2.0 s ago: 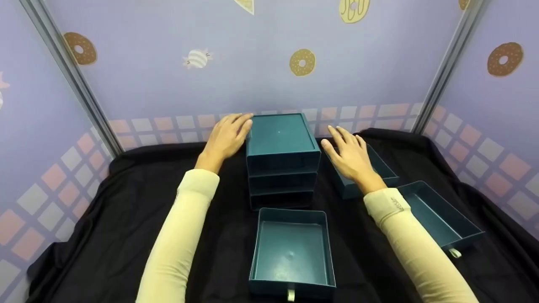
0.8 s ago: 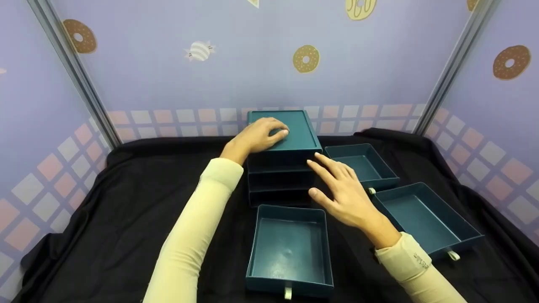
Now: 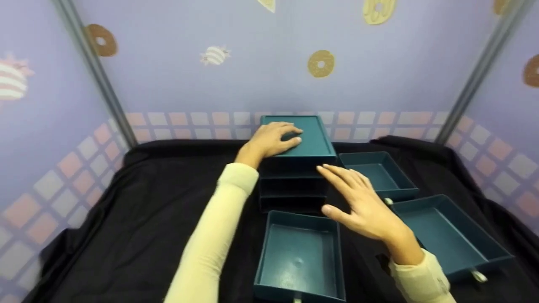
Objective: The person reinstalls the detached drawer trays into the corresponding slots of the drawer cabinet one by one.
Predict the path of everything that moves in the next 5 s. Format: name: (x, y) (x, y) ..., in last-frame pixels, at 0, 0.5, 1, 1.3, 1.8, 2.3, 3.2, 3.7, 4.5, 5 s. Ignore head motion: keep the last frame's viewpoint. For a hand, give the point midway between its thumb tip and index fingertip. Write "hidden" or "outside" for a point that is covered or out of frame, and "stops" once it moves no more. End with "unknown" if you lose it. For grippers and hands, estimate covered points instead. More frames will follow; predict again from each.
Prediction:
teal drawer tray with pull tab: (300, 257) (300, 257) (300, 257) (300, 257) (300, 257) (300, 257) (296, 249) (293, 243) stops
right hand: (316, 184) (311, 204) (292, 237) (281, 258) (283, 277) (285, 288) (293, 275) (294, 268) (293, 264) (294, 263)

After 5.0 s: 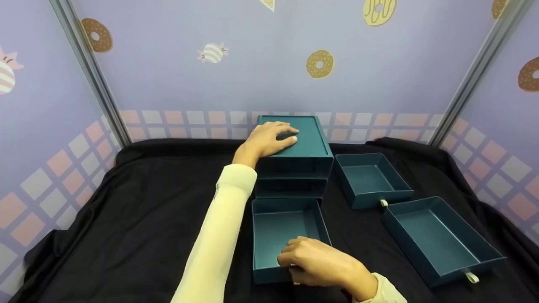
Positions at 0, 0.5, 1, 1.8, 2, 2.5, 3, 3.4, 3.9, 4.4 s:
teal drawer tray with pull tab: (291, 239) (293, 235) (294, 232) (294, 230) (294, 228) (294, 226) (293, 225) stops
right hand: (293, 265) (292, 261) (292, 255) (292, 246) (292, 244) (292, 240) (288, 237) (288, 238) (287, 244) (284, 234)

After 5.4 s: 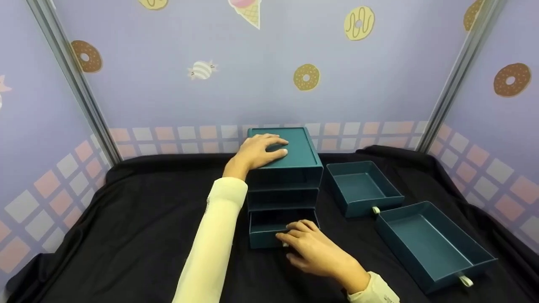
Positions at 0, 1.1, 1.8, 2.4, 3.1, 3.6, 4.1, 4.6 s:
teal drawer tray with pull tab: (284, 229) (284, 226) (284, 223) (283, 222) (282, 219) stops
right hand: (279, 242) (284, 238) (285, 238) (286, 238) (287, 236) (287, 234) stops

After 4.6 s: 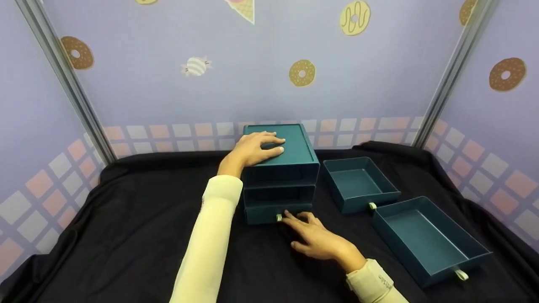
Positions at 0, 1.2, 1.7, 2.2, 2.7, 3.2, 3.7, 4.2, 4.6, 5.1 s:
teal drawer tray with pull tab: (429, 241) (429, 241) (429, 241) (429, 241) (426, 241) (427, 241) (425, 241) (425, 242) (422, 246) (413, 245)
right hand: (283, 228) (340, 213) (395, 231) (449, 252) (450, 268) (453, 269) (450, 270) (444, 267) (432, 272) (413, 275)

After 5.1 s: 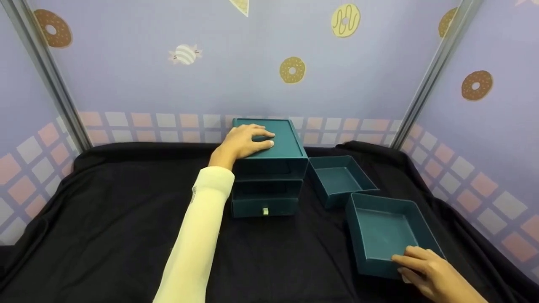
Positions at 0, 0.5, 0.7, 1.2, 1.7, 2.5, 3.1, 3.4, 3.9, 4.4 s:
teal drawer tray with pull tab: (392, 237) (382, 238) (378, 238) (370, 242) (352, 243) (333, 241) (317, 239) (304, 239) (287, 239) (279, 232)
right hand: (391, 265) (379, 268) (376, 268) (368, 273) (352, 274) (334, 274) (313, 271) (300, 270) (282, 271) (274, 264)

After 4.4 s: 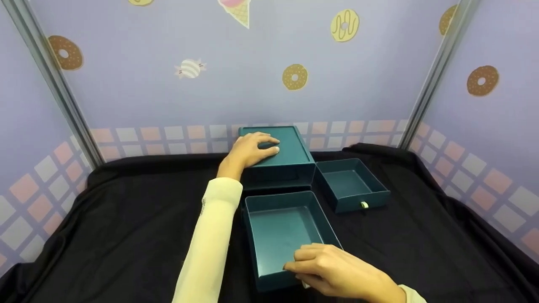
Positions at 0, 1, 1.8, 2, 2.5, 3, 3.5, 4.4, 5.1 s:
teal drawer tray with pull tab: (291, 239) (286, 229) (285, 221) (285, 220) (284, 220) (283, 219) (281, 216) (281, 213) (280, 212)
right hand: (288, 272) (280, 257) (276, 243) (274, 242) (275, 240) (273, 239) (270, 231) (272, 221) (278, 219)

